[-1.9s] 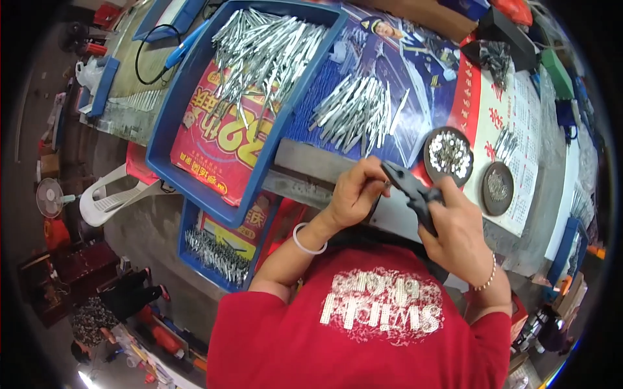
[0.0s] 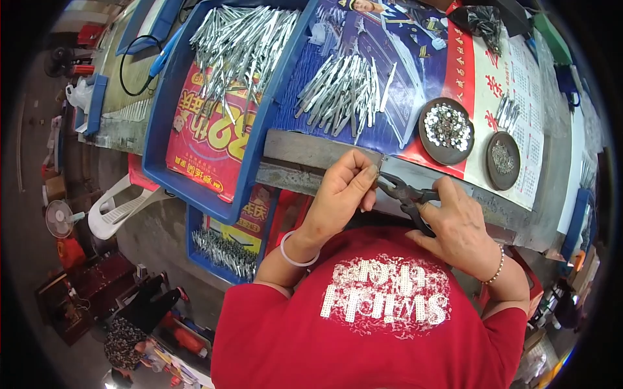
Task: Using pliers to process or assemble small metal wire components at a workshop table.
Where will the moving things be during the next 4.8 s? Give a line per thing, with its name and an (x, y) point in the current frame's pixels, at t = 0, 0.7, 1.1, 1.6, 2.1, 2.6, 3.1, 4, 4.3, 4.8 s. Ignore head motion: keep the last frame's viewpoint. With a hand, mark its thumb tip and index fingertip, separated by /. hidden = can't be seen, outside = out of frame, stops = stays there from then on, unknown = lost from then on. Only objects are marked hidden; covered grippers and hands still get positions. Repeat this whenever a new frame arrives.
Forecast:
black pliers: (409, 198) (410, 197) (410, 200) (407, 198) (401, 203) (403, 204) (408, 199) (467, 216) (457, 205) (439, 201)
thin metal strip piece: (378, 171) (379, 170) (380, 173) (375, 172) (369, 173) (252, 233) (208, 255) hidden hidden hidden
left hand: (372, 167)/(372, 175) (372, 168)/(374, 177) (375, 173)/(375, 181) (366, 168)/(366, 176) (364, 173)/(364, 177) (243, 234)/(245, 234) (207, 257)/(206, 255) (387, 81)/(384, 75) (382, 79)/(380, 73) (370, 80)/(371, 67)
right hand: (418, 238)/(424, 213) (422, 241)/(428, 215) (421, 238)/(427, 218) (418, 240)/(421, 217) (416, 248)/(407, 228) (419, 231)/(408, 218) (411, 234)/(411, 218) (454, 240)/(454, 229) (448, 231)/(447, 219) (434, 231)/(434, 217)

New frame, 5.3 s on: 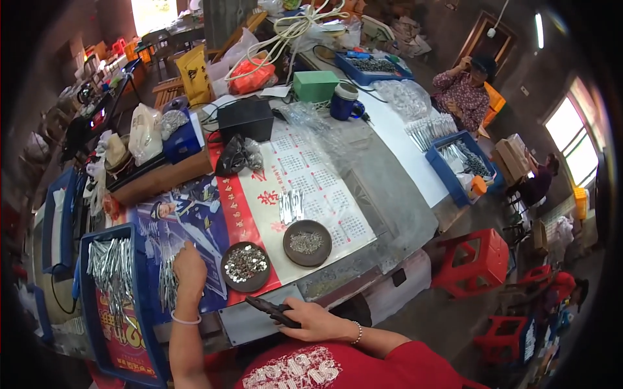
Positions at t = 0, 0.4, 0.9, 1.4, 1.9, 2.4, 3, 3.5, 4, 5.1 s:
black pliers: (273, 311) (290, 303) (264, 311) (238, 309) (244, 315) (250, 318) stops
thin metal strip piece: hidden (206, 246) (193, 301) (205, 312) (208, 318) (202, 317) (210, 319) stops
left hand: (194, 256)/(192, 250) (208, 257)/(206, 242) (198, 309)/(199, 294) (208, 313)/(209, 307) (215, 318)/(213, 313) (203, 317)/(208, 318) (212, 320)/(218, 323) stops
right hand: (283, 330)/(283, 322) (297, 324)/(293, 316) (273, 331)/(266, 323) (251, 327)/(240, 318) (241, 325)/(238, 320) (267, 335)/(264, 322) (276, 339)/(265, 322) (278, 347)/(276, 333) (277, 341)/(271, 325) (272, 339)/(266, 325)

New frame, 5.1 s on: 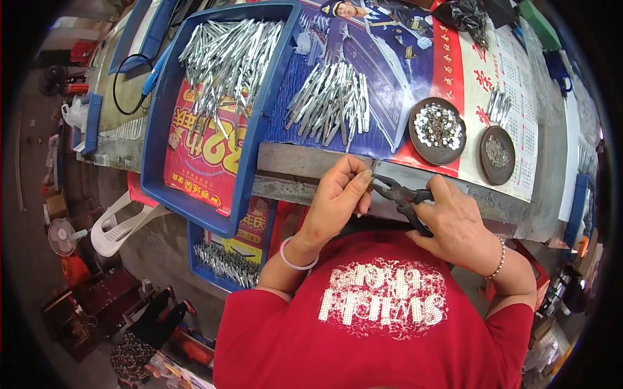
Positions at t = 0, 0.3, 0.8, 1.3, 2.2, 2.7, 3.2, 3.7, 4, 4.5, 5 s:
black pliers: (403, 197) (401, 199) (403, 197) (413, 208) (425, 162) (421, 166) (433, 169) (464, 184) (487, 198) (472, 193) (451, 191)
thin metal strip piece: (372, 173) (371, 173) (371, 173) (373, 172) (391, 217) (254, 250) (200, 259) hidden hidden hidden hidden
left hand: (366, 172)/(368, 179) (367, 172)/(368, 180) (366, 172)/(366, 180) (369, 175)/(370, 179) (385, 213)/(403, 206) (222, 254)/(220, 249) (204, 265)/(201, 259) (358, 139)/(360, 129) (363, 81)/(356, 75) (390, 83)/(382, 78) (379, 115)/(366, 111)
right hand: (416, 236)/(422, 216) (417, 247)/(423, 229) (415, 237)/(422, 218) (426, 252)/(411, 238) (406, 195)/(405, 187) (409, 189)/(405, 188) (420, 185)/(416, 188) (442, 212)/(438, 208) (464, 219)/(462, 216) (455, 215)/(452, 210) (441, 215)/(438, 210)

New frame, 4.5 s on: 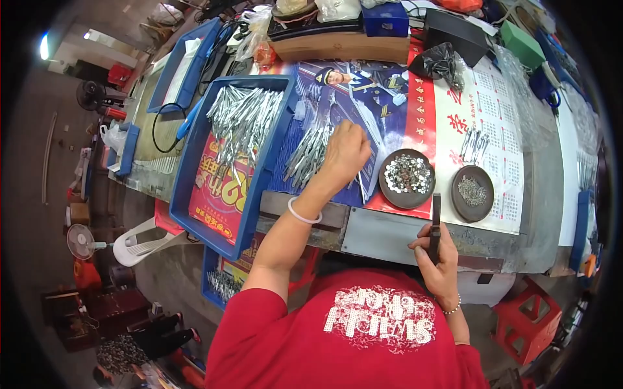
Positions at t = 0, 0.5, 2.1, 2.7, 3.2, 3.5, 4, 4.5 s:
black pliers: (435, 230) (415, 229) (374, 227) (372, 234) (373, 238) (369, 249) (374, 240) (369, 243)
thin metal strip piece: hidden (364, 161) (343, 213) (330, 210) (337, 217) stops
left hand: (367, 141)/(361, 137) (363, 169)/(351, 165) (343, 219)/(342, 215) (322, 211)/(329, 214) (332, 221)/(335, 224) stops
right hand: (418, 250)/(415, 246) (406, 250)/(403, 246) (368, 240)/(375, 234) (377, 265)/(386, 249) (382, 270)/(386, 249) (373, 295)/(365, 266) (381, 275)/(386, 255) (371, 290)/(380, 273)

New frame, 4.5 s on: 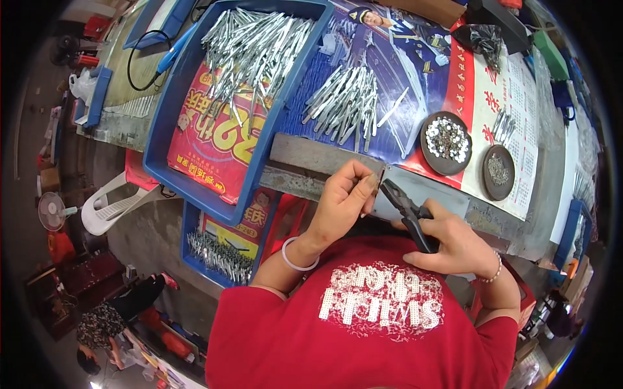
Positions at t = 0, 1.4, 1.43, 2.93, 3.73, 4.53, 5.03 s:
black pliers: (409, 211) (426, 208) (425, 204) hidden (433, 210) (415, 191) (448, 197)
thin metal strip piece: (392, 107) (392, 107) (392, 107) hidden hidden (387, 168) (388, 174)
left hand: (373, 179)/(373, 184) (279, 234)/(279, 232) (259, 241)/(260, 239) (374, 93)/(366, 87) (350, 153)/(361, 139) (380, 172)/(382, 166) (384, 171)/(385, 168)
right hand: (412, 265)/(419, 246) (433, 249)/(422, 228) (433, 245)/(422, 226) (440, 238)/(444, 233) (421, 236)/(426, 219) (412, 222)/(409, 206) (432, 213)/(438, 204)

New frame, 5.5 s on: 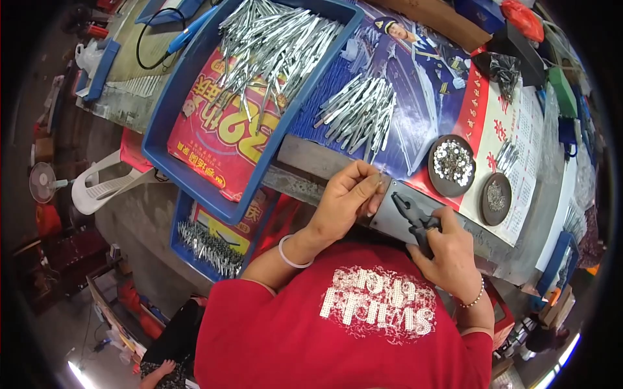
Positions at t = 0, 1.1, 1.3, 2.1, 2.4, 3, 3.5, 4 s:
black pliers: (417, 221) (413, 223) (413, 223) (408, 223) (405, 228) (407, 224) (404, 230) (393, 221)
thin metal strip piece: (381, 178) (392, 192) (393, 192) (388, 194) (386, 193) (385, 195) (380, 196) (353, 204)
left hand: (373, 178)/(377, 181) (387, 192)/(386, 200) (389, 193)/(387, 200) (384, 191)/(382, 200) (383, 193)/(380, 200) (381, 194)/(378, 202) (376, 197)/(374, 203) (348, 203)/(350, 209)
right hand: (417, 249)/(429, 237) (419, 262)/(428, 240) (419, 261)/(428, 242) (412, 261)/(421, 241) (412, 271)/(417, 251) (411, 260)/(422, 245) (411, 277)/(406, 259) (402, 264)/(412, 243)

